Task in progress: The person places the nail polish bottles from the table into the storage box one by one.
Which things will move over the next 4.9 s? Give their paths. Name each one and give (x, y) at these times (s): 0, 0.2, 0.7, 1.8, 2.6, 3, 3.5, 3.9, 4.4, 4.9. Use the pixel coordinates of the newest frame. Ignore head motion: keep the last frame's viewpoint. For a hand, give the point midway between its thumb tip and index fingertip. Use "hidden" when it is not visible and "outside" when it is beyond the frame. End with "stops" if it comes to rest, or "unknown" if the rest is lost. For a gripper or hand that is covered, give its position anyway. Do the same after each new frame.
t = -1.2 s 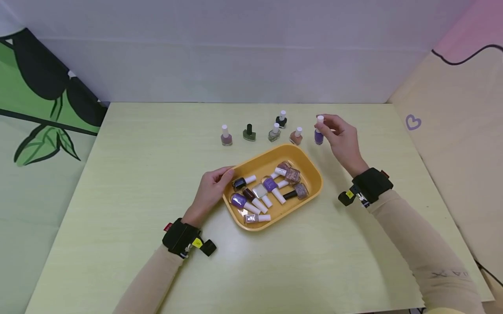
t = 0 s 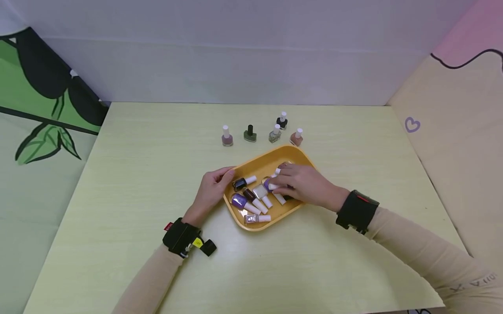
purple nail polish bottle with white cap: (278, 188) (277, 192) (279, 198) (280, 198) (285, 199) stops
right hand: (265, 189) (265, 193) (264, 199) (263, 196) (281, 135) (290, 129) (291, 132) (292, 132) (294, 130) (285, 141)

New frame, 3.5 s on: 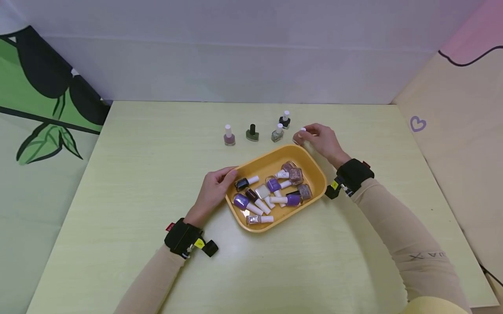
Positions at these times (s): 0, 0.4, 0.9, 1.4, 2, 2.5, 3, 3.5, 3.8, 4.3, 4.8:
peach-pink nail polish bottle with white cap: (299, 137) (299, 137) (301, 133) (294, 141) (278, 171) (269, 183) hidden hidden hidden (269, 187) (269, 187)
right hand: (294, 131) (295, 132) (297, 129) (288, 141) (269, 176) (264, 190) (263, 194) (260, 200) (258, 199) (277, 166) (294, 153)

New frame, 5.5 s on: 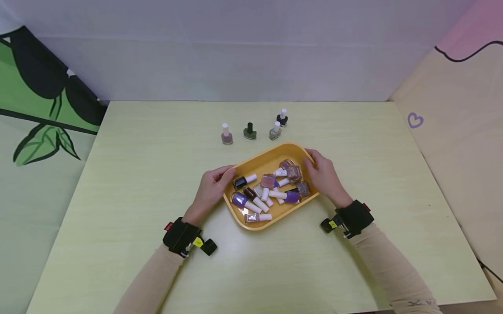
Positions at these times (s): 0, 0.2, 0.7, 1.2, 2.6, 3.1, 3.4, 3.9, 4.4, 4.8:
mauve nail polish bottle with white cap: (226, 135) (226, 135) (226, 135) (226, 135) (232, 134) (241, 155) (243, 175) hidden hidden hidden
left hand: (229, 169) (229, 168) (227, 163) (216, 133) (228, 136) (238, 156) (240, 174) (243, 194) (242, 200) (243, 204)

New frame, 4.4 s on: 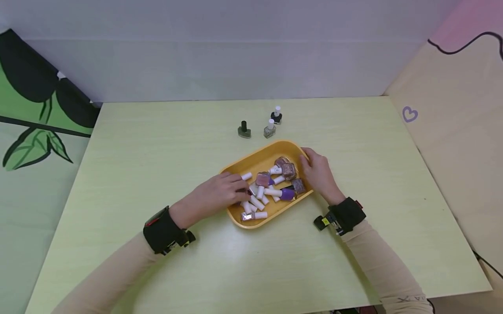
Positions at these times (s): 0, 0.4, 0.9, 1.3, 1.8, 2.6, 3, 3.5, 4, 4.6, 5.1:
dark green nail polish bottle with black cap: (244, 131) (244, 131) (244, 131) (244, 131) (244, 131) (244, 131) (244, 131) (243, 130) (244, 127) (249, 147) (248, 167)
left hand: (237, 199) (238, 202) (241, 202) (241, 192) (241, 151) (235, 121) (238, 126) (236, 126) (237, 128) (242, 151) (243, 173)

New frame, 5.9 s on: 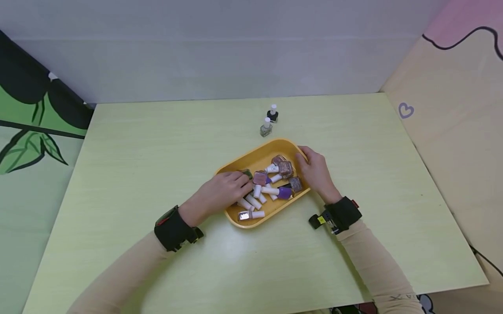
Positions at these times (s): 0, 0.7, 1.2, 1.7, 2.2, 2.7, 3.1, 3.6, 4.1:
left hand: (240, 187) (241, 184) (242, 180) (240, 173) (225, 162) stops

